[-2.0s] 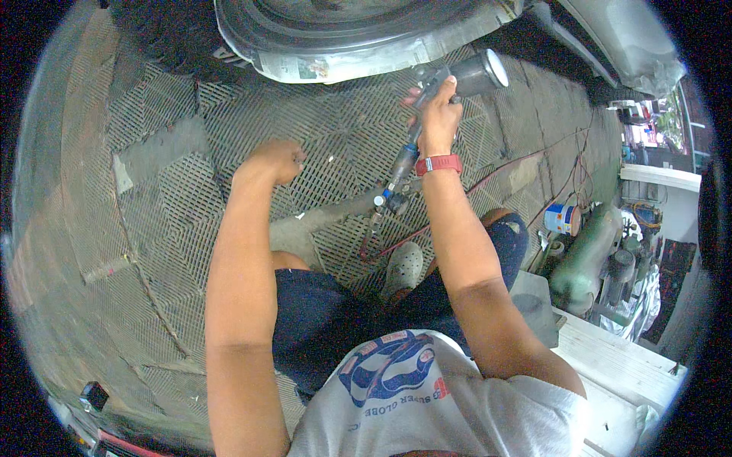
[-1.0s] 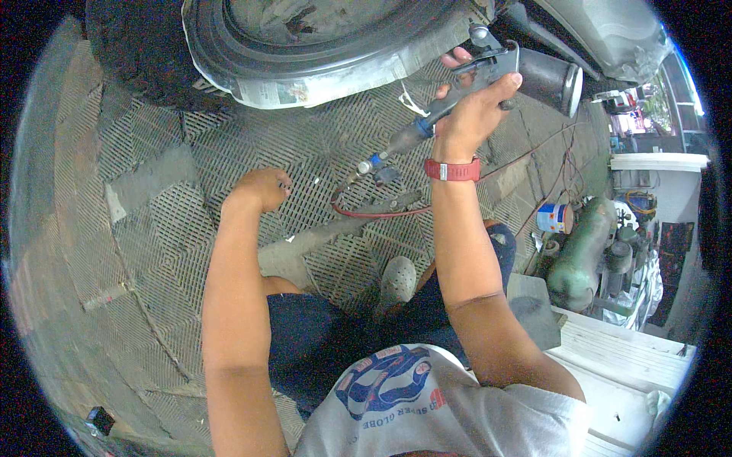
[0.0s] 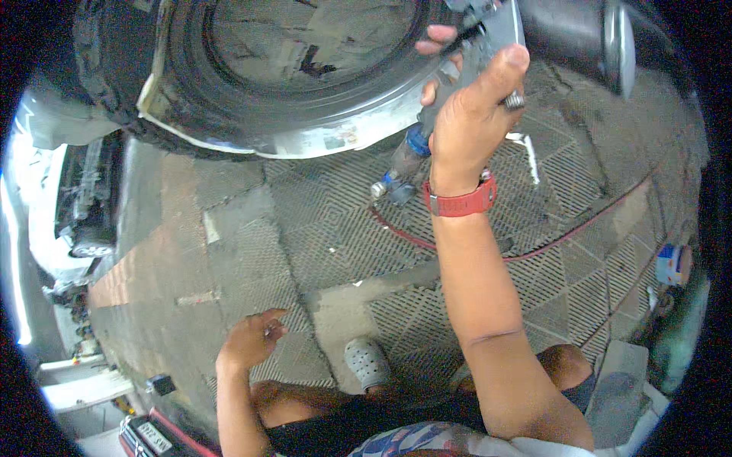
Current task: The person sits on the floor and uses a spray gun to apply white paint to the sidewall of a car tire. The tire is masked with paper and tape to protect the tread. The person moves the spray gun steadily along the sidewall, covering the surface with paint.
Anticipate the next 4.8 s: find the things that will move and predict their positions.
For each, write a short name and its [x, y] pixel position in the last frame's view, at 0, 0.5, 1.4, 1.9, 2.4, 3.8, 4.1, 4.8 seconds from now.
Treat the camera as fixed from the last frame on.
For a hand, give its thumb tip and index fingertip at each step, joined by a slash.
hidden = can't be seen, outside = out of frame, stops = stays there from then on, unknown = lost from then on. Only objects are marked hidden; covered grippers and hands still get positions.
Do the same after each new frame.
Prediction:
metal spray gun with paint cup: [489, 46] [289, 48] [427, 69] [446, 73] [418, 75] [310, 66] [385, 39] [368, 34]
left hand: [285, 328]/[285, 312] [304, 303]/[307, 285] unknown
right hand: [521, 45]/[456, 26] [297, 61]/[263, 77] [441, 83]/[397, 58] [479, 87]/[402, 67] [417, 99]/[394, 43] [328, 51]/[282, 79] [404, 36]/[355, 36] [384, 25]/[334, 43]

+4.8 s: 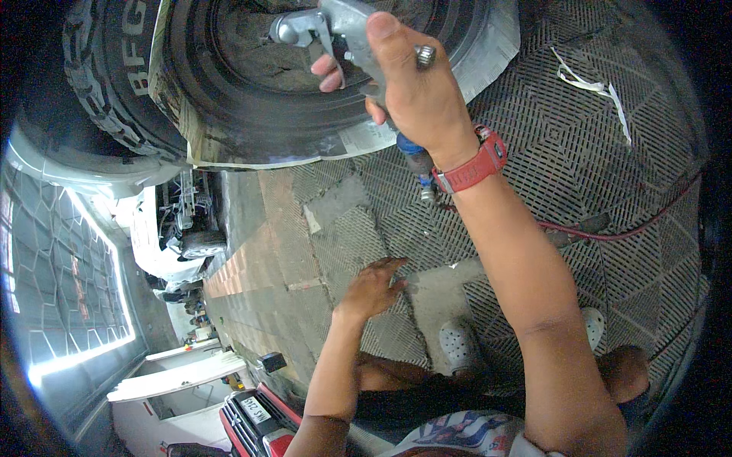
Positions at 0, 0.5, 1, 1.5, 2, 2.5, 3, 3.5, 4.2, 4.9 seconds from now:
metal spray gun with paint cup: [355, 32] [406, 28] [335, 87] [344, 50] [460, 38] [407, 32] [489, 52] [420, 40] [512, 49] [287, 92]
left hand: [403, 282]/[404, 259] [401, 282]/[403, 258] [402, 282]/[405, 258] [402, 285]/[401, 263] [404, 290]/[404, 266] [399, 294]/[399, 271] [396, 296]/[397, 272] [397, 297]/[397, 273] [401, 297]/[399, 273] [409, 287]/[409, 261]
right hand: [358, 19]/[330, 52] outside [340, 66]/[325, 105] [331, 80]/[331, 42] [464, 45]/[438, 32] [420, 45]/[380, 42] [501, 59]/[460, 57] [443, 60]/[386, 52] [529, 59]/[476, 49] [287, 61]/[279, 110]

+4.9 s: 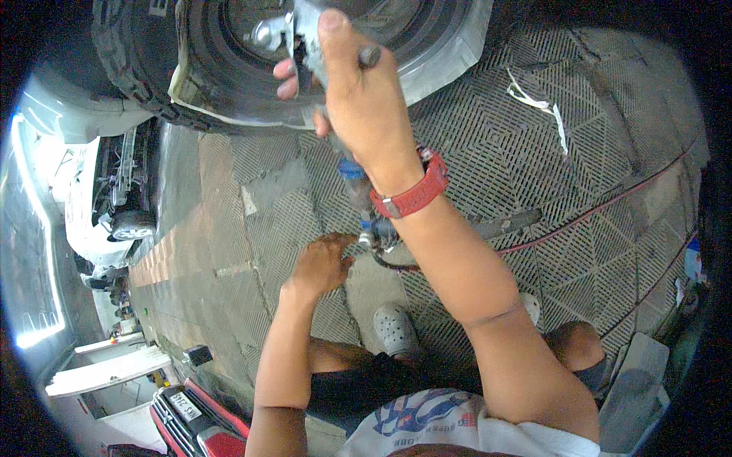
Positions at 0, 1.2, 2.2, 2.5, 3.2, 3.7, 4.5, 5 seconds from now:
metal spray gun with paint cup: [311, 32] [318, 58] [336, 71] [394, 78] [336, 107] [362, 112] [364, 117] [275, 107]
right hand: [334, 5]/[289, 50] [329, 7]/[287, 51] [338, 40]/[324, 74] [394, 65]/[382, 93] [330, 54]/[304, 88] [359, 101]/[355, 124] [356, 107]/[357, 121] [262, 81]/[256, 96]

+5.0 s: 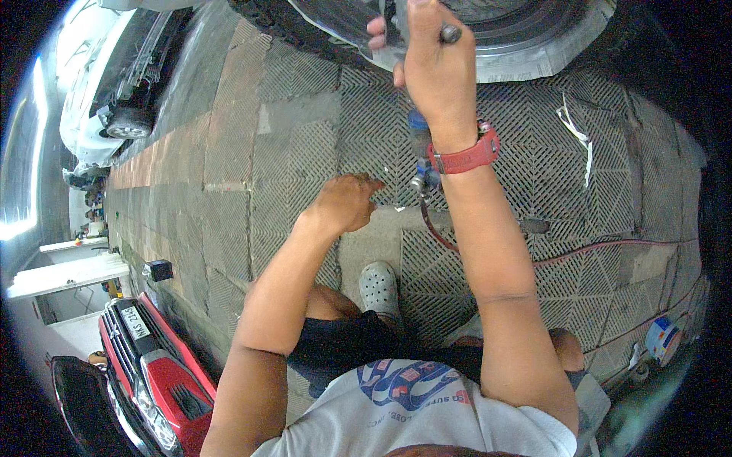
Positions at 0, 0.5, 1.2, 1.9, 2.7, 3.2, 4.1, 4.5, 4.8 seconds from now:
metal spray gun with paint cup: [403, 21] [419, 23] [421, 9] outside [575, 68] outside outside outside [559, 16]
right hand: outside/[378, 3] [430, 3]/[389, 19] outside/[395, 7] outside [589, 79]/[556, 57] outside outside outside [576, 22]/[528, 6]

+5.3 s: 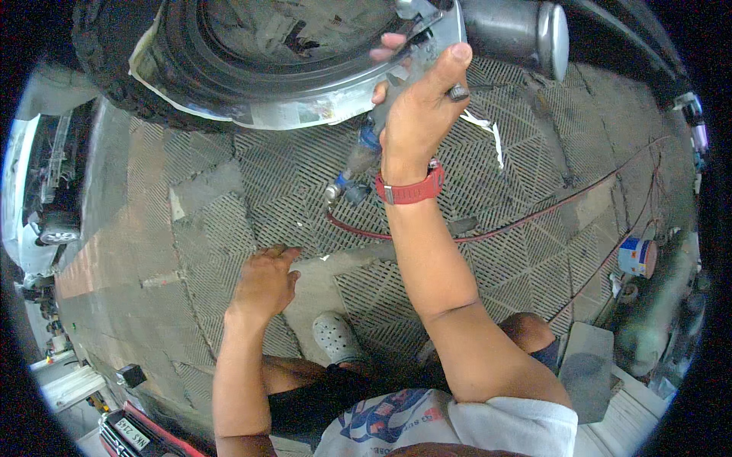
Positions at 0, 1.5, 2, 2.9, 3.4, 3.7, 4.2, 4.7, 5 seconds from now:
metal spray gun with paint cup: [439, 37] [334, 83] [417, 54] [355, 108] [447, 97] [463, 75] [484, 25] [339, 30] [250, 88]
left hand: [295, 274]/[295, 251] [335, 193]/[346, 172] [341, 190]/[354, 168] [337, 193]/[354, 174] [340, 190]/[353, 172] [345, 194]/[355, 172] [344, 196]/[352, 172] [313, 207]/[321, 188] [283, 223]/[286, 201]
right hand: [469, 44]/[409, 32] [328, 70]/[330, 99] [414, 35]/[409, 72] [355, 93]/[350, 119] [455, 84]/[433, 102] [479, 61]/[448, 86] [513, 14]/[469, 16] outside [257, 72]/[241, 107]

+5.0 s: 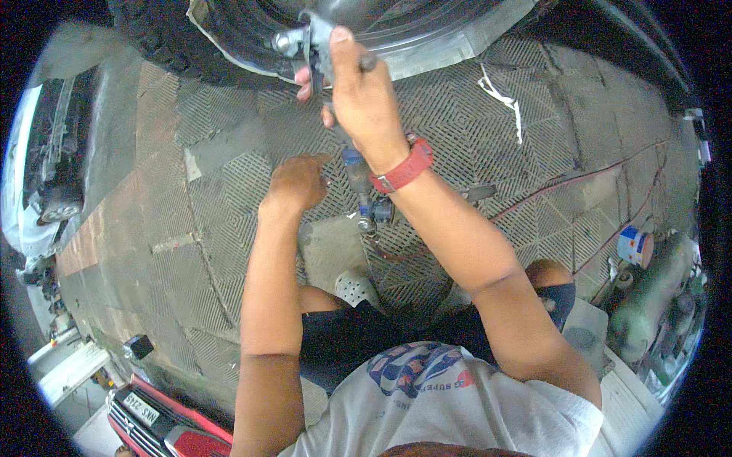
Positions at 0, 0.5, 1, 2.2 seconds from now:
metal spray gun with paint cup: [323, 43] [414, 75] [360, 32] [508, 87]
left hand: [320, 179]/[322, 158] [321, 199]/[323, 174] [329, 191]/[332, 168] [366, 203]/[370, 183]
right hand: [335, 29]/[306, 61] [412, 76]/[397, 83] [373, 20]/[344, 41] [498, 92]/[495, 85]

